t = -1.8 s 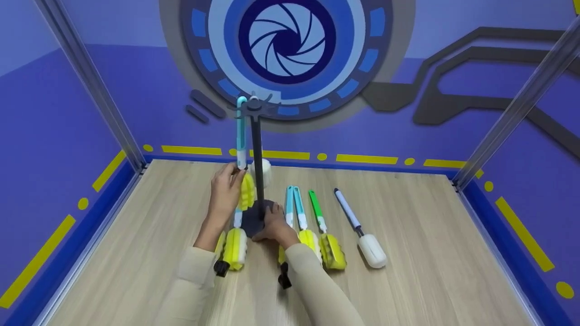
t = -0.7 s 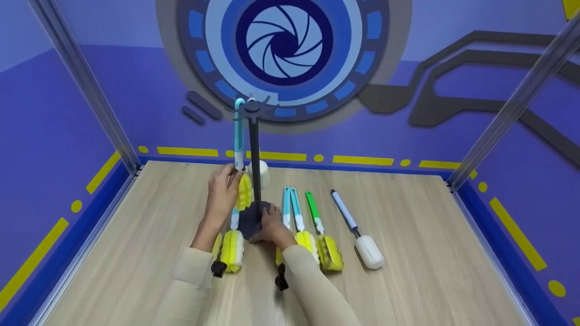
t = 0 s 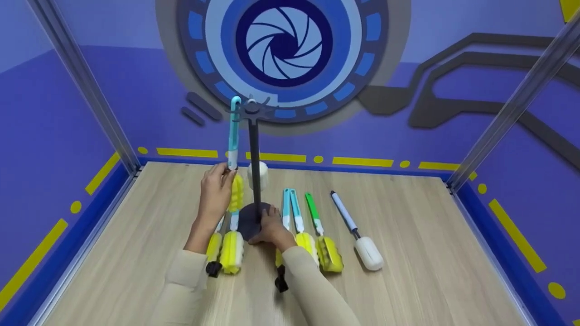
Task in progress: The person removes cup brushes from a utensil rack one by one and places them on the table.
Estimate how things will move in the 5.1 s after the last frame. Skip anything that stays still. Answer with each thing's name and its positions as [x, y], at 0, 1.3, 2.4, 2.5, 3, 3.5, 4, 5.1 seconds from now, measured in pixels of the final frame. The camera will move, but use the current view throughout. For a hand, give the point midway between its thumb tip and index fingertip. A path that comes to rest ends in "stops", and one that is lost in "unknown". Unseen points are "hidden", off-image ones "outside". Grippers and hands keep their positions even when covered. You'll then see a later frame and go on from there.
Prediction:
teal-handled yellow sponge brush: [233, 161] [225, 160] [217, 169] [215, 170] [216, 173] [213, 175] [204, 182] [195, 193]
left hand: [239, 174] [230, 172] [224, 182] [223, 183] [223, 186] [220, 189] [211, 194] [201, 204]

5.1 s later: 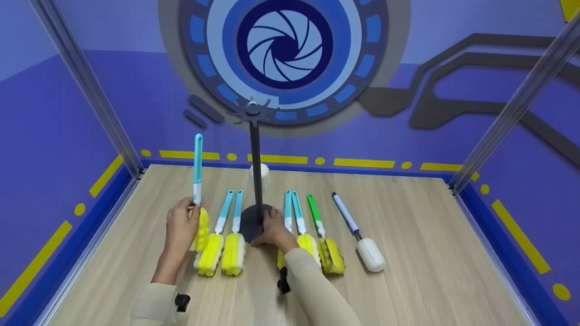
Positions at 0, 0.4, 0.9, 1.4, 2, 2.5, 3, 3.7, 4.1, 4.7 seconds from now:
teal-handled yellow sponge brush: [198, 195] [189, 197] [187, 199] [190, 207] [190, 217] [193, 224] [197, 229] [199, 230] [200, 229] [195, 229]
left hand: [203, 206] [196, 207] [193, 208] [196, 217] [195, 225] [198, 232] stops

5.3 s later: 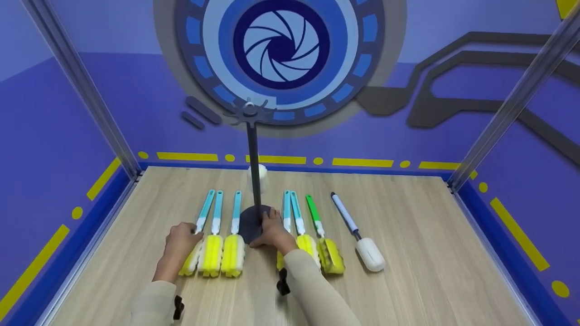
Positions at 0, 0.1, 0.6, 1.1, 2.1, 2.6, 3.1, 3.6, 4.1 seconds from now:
left hand: [204, 235] [205, 235] [209, 235] [208, 230] [249, 208] [251, 197] [251, 187] [254, 176] [256, 166]

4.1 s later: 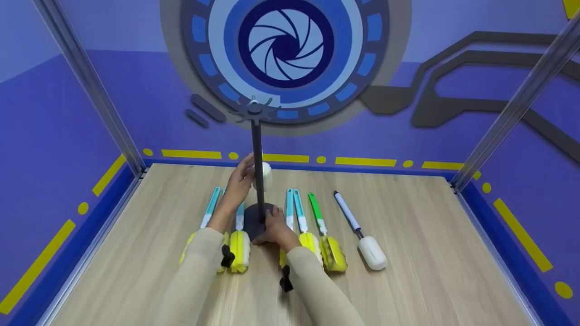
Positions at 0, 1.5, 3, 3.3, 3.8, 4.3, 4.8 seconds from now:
white-handled white sponge brush: [261, 154] [255, 150] [247, 153] [247, 154] [241, 151] [239, 153] [231, 162]
left hand: [260, 164] [263, 168] [253, 176] [254, 176] [251, 173] [248, 176] [241, 184]

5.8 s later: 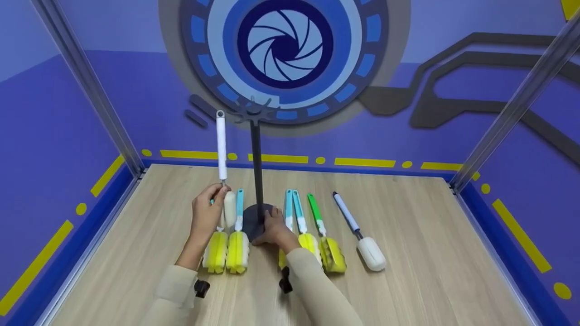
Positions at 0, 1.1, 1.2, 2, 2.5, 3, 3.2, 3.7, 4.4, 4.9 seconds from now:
white-handled white sponge brush: [223, 171] [212, 180] [210, 181] [201, 191] [193, 194] [182, 199] [179, 203] [183, 210] [184, 215] [185, 220]
left hand: [232, 191] [220, 198] [219, 199] [207, 209] [200, 211] [187, 215] [185, 217] [188, 222] [189, 225] [189, 228]

